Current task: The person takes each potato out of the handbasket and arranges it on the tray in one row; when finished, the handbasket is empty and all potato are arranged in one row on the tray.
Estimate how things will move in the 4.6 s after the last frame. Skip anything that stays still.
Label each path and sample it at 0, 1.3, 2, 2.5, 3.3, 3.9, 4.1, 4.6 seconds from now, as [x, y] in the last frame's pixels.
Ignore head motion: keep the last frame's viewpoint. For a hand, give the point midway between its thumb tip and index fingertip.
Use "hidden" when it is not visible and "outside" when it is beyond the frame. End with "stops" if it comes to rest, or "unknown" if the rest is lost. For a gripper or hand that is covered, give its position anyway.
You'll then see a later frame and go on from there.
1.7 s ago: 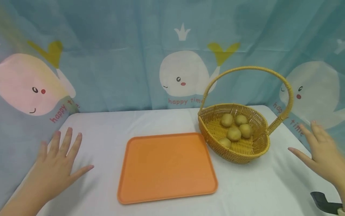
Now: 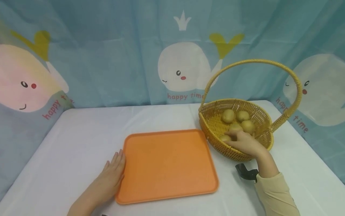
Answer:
yellow-brown potato: [226, 140] [225, 124] [195, 126] [163, 128] [133, 136] [130, 143] stops
right hand: [220, 139] [223, 122] [192, 123] [159, 126] [127, 135] [130, 139] [129, 142] [126, 142]

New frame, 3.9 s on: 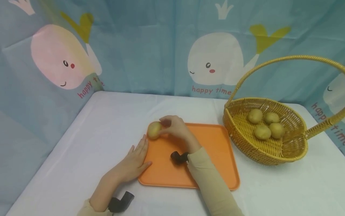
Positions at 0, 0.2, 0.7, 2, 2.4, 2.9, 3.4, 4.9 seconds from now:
right hand: [154, 127] [153, 129] [151, 130] [154, 125] [154, 124] [160, 121] [174, 119] [239, 125]

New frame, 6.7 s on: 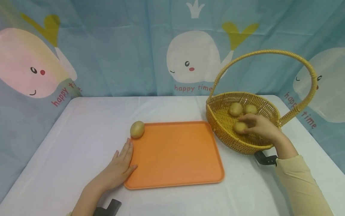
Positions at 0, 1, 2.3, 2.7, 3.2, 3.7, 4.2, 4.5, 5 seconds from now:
yellow-brown potato: [241, 127] [240, 128] [243, 118] [233, 117] [205, 124] [179, 127] [165, 128] [160, 126] [150, 127]
right hand: [237, 126] [237, 127] [242, 117] [232, 116] [202, 124] [175, 128] [161, 128] [156, 126] [145, 126]

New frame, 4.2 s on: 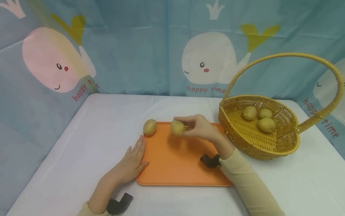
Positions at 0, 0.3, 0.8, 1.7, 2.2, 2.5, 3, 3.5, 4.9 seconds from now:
yellow-brown potato: [178, 127] [173, 125] [163, 125] stops
right hand: [174, 128] [169, 125] [159, 124] [162, 125] [162, 125] [162, 125] [163, 124] [164, 118] [226, 118]

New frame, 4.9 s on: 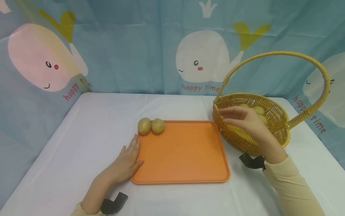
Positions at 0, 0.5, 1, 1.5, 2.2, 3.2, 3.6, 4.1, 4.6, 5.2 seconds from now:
yellow-brown potato: [263, 120] [263, 120] [263, 120] [263, 120] [256, 121] [251, 127] [250, 128] [249, 130] [246, 126] [226, 125]
right hand: [220, 116] [242, 117] [258, 114] [259, 114] [256, 117] [246, 125] [244, 128] [243, 130] [241, 125] [223, 123]

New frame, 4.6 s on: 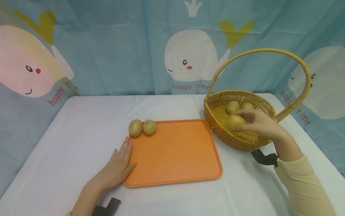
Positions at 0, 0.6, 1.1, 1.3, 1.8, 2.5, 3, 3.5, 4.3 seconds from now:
yellow-brown potato: [236, 123] [217, 123] [193, 120] [184, 119] [169, 123] [169, 126] [167, 124] stops
right hand: [231, 122] [214, 121] [189, 118] [179, 117] [164, 121] [167, 125] stops

